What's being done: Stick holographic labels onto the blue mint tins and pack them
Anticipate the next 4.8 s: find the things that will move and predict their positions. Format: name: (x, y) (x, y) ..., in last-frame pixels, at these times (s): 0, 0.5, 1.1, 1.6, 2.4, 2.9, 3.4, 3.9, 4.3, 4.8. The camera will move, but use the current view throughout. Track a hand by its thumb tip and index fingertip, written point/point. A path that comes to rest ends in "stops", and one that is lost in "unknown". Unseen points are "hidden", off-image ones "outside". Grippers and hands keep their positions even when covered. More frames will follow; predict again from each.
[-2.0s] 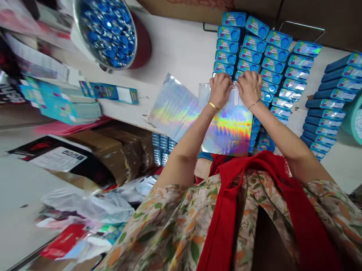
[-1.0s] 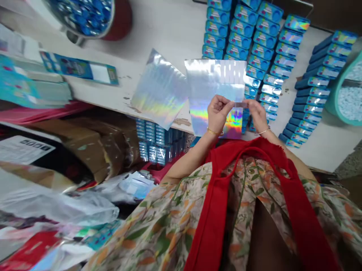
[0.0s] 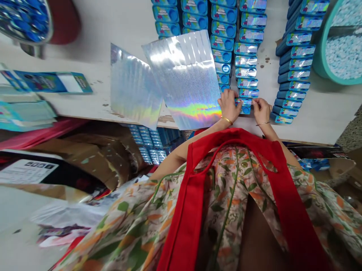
holographic label sheet: (186, 79) (186, 79) (193, 87) (189, 84) (186, 83) stops
row of blue mint tins: (247, 56) (247, 56) (247, 56) (247, 56) (247, 56) (247, 56) (247, 56) (247, 56) (248, 62) (257, 60)
holographic label strip: hidden hidden (181, 42) (181, 74) (245, 111) (246, 107) (244, 108) (245, 111) hidden hidden
left hand: (246, 99)/(238, 99) (234, 89)/(232, 91) (182, 38)/(181, 43) (172, 71)/(174, 77) (241, 106)/(235, 108) (241, 107)/(239, 108) (241, 107)/(238, 102) (244, 115)/(246, 97) (244, 113)/(254, 92) (258, 114)/(268, 96)
right hand: (254, 101)/(253, 102) (259, 96)/(259, 100) (178, 32)/(184, 36) (177, 29)/(181, 33) (256, 110)/(251, 114) (253, 106)/(253, 109) (251, 107)/(255, 99) (262, 82)/(269, 69) outside outside

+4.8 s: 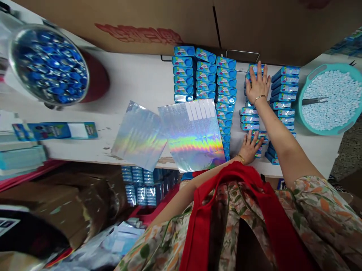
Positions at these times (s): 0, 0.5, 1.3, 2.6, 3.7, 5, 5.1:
holographic label sheet: (193, 135) (193, 135) (198, 136) (214, 136) stops
row of blue mint tins: (252, 113) (263, 111) (265, 105) stops
holographic label strip: hidden hidden hidden (196, 101) (230, 66) (222, 59) (222, 59)
left hand: (256, 154)/(263, 138) (246, 149)/(249, 140) (178, 97)/(183, 103) (194, 100)/(191, 106) (224, 64)/(217, 52) (198, 110)/(201, 109) (199, 118)/(201, 116)
right hand: (247, 79)/(250, 69) (242, 120)/(238, 110) (190, 101)/(192, 99) (208, 103)/(210, 108) (235, 66)/(239, 74) (199, 100)/(205, 105) (199, 100)/(205, 104)

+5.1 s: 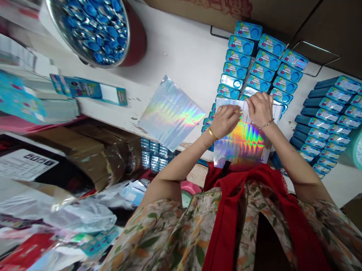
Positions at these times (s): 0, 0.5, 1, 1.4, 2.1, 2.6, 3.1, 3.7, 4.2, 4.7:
holographic label strip: (240, 111) (251, 107) (294, 78) (289, 78) (290, 73) stops
holographic label strip: hidden hidden hidden hidden hidden (236, 103) (230, 130) (266, 103) (286, 90) (285, 87)
left hand: (239, 119)/(240, 117) (244, 99)/(236, 103) (288, 71)/(278, 77) (283, 74)/(278, 64) (234, 104)/(232, 98) (236, 104)/(236, 103) (232, 127)/(230, 128) (259, 94)/(252, 100) (283, 83)/(276, 84) (278, 83)/(272, 75)
right hand: (246, 99)/(246, 103) (259, 110)/(254, 112) (304, 79)/(298, 89) (296, 78)/(290, 85) (264, 95)/(261, 96) (238, 99)/(239, 105) (237, 99)/(238, 102) (276, 101)/(272, 110) (293, 88)/(288, 97) (295, 86)/(297, 83)

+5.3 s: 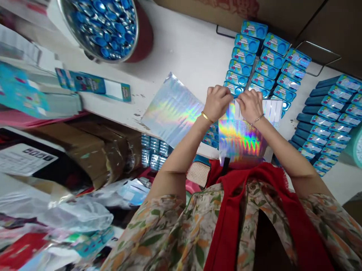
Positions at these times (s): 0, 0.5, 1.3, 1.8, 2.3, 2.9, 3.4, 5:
holographic label sheet: (245, 132) (246, 132) (248, 130) (248, 130) (248, 130) (242, 133) (241, 133) (236, 128)
holographic label strip: (235, 101) (232, 128) (288, 98) (283, 98) (281, 94) hidden hidden hidden
holographic label strip: hidden hidden hidden hidden hidden (226, 97) (220, 124) (272, 105)
left hand: (233, 100)/(231, 100) (232, 125)/(231, 126) (282, 90)/(277, 93) (283, 93)/(274, 83) (242, 96)/(241, 92) (225, 100)/(227, 99) (214, 124)/(209, 126) (274, 103)/(269, 93)
right hand: (236, 98)/(237, 101) (234, 95)/(237, 98) (297, 97)/(291, 107) (289, 99)/(284, 101) unknown

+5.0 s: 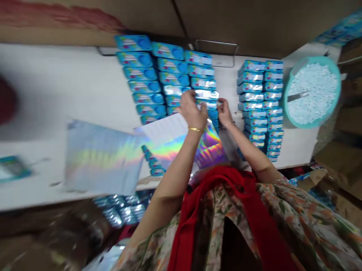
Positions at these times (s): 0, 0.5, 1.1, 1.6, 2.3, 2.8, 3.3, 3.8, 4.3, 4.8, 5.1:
holographic label sheet: (180, 143) (192, 144) (178, 146) (178, 150) (192, 147) (189, 145) (177, 147) (177, 147) (177, 147) (183, 144) (185, 148)
holographic label strip: hidden hidden hidden hidden (136, 133) (125, 170) (187, 138) (214, 112) (214, 110) hidden hidden
left hand: (207, 102)/(197, 94) (170, 124)/(160, 119) (141, 139)/(122, 130) (124, 150)/(115, 139) (131, 136)/(138, 129) (120, 174)/(119, 176) (179, 137)/(175, 141) (209, 108)/(206, 109) (208, 106)/(191, 97) (161, 142)/(140, 139) (149, 152)/(145, 149)
right hand: (216, 102)/(216, 100) (206, 110)/(209, 99) (199, 112)/(202, 97) (115, 143)/(122, 136) (128, 129)/(144, 130) (118, 134)/(133, 131) (190, 138)/(198, 138) (220, 109)/(223, 116) (220, 108)/(218, 102) (209, 128)/(208, 116) (197, 135)/(199, 116)

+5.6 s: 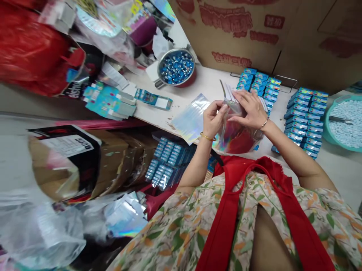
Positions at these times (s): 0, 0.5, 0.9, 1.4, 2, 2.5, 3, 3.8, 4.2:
holographic label sheet: (239, 124) (237, 130) (230, 135) (229, 130) (226, 125) (225, 124) (225, 124) (225, 124) (230, 128)
holographic label strip: hidden hidden hidden hidden (243, 111) (252, 116) (263, 116) (262, 116) hidden
left hand: (227, 105)/(227, 108) (219, 101)/(211, 107) (227, 113)/(224, 106) (239, 111)/(241, 108) (244, 116)/(244, 118) (248, 111)/(242, 114) (259, 113)/(257, 115) (259, 111)/(254, 107) (235, 108)/(233, 109)
right hand: (229, 120)/(229, 96) (236, 115)/(248, 119) (242, 118)/(247, 122) (243, 110)/(245, 114) (242, 103)/(243, 110) (263, 110)/(254, 118) (269, 114)/(269, 121) (272, 115)/(269, 115) (239, 105)/(241, 109)

